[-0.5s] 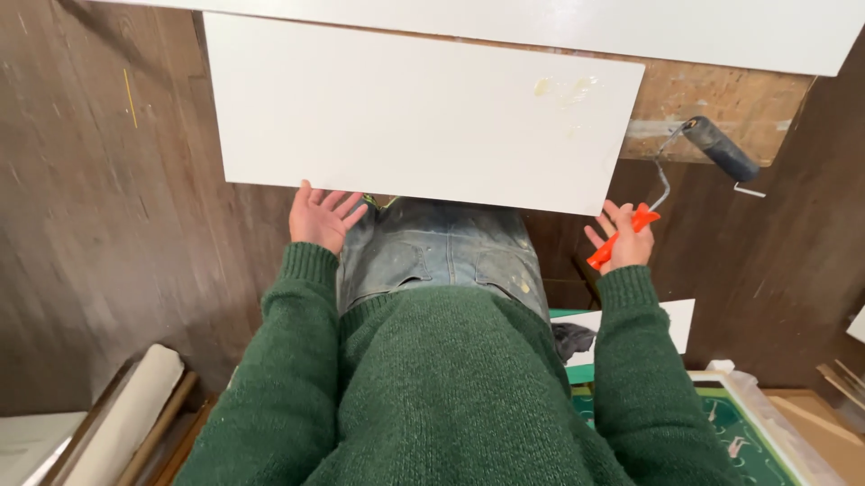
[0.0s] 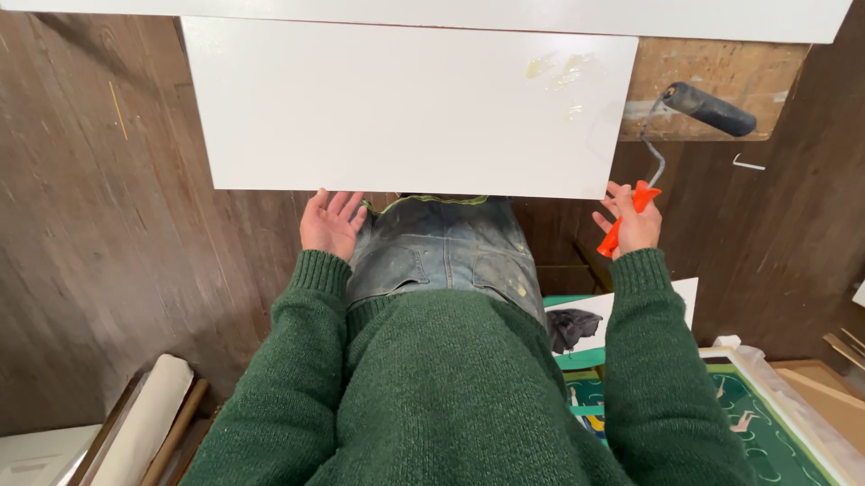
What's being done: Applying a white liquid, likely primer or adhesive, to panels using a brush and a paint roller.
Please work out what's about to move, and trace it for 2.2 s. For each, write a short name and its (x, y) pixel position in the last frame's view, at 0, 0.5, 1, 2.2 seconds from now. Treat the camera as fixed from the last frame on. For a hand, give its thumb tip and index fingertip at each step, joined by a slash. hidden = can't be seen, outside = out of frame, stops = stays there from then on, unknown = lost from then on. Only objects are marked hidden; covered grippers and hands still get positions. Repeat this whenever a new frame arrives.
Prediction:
small white rectangular panel: (409, 111) (427, 112) (499, 121) (516, 142)
paint roller with orange handle: (658, 149) (676, 153) (734, 188) (769, 210)
left hand: (320, 192)/(335, 185) (336, 189)/(347, 189) (413, 186)/(419, 187) (445, 205)/(450, 200)
right hand: (627, 187)/(637, 181) (637, 197)/(629, 199) (693, 223)/(687, 221) (726, 240)/(734, 235)

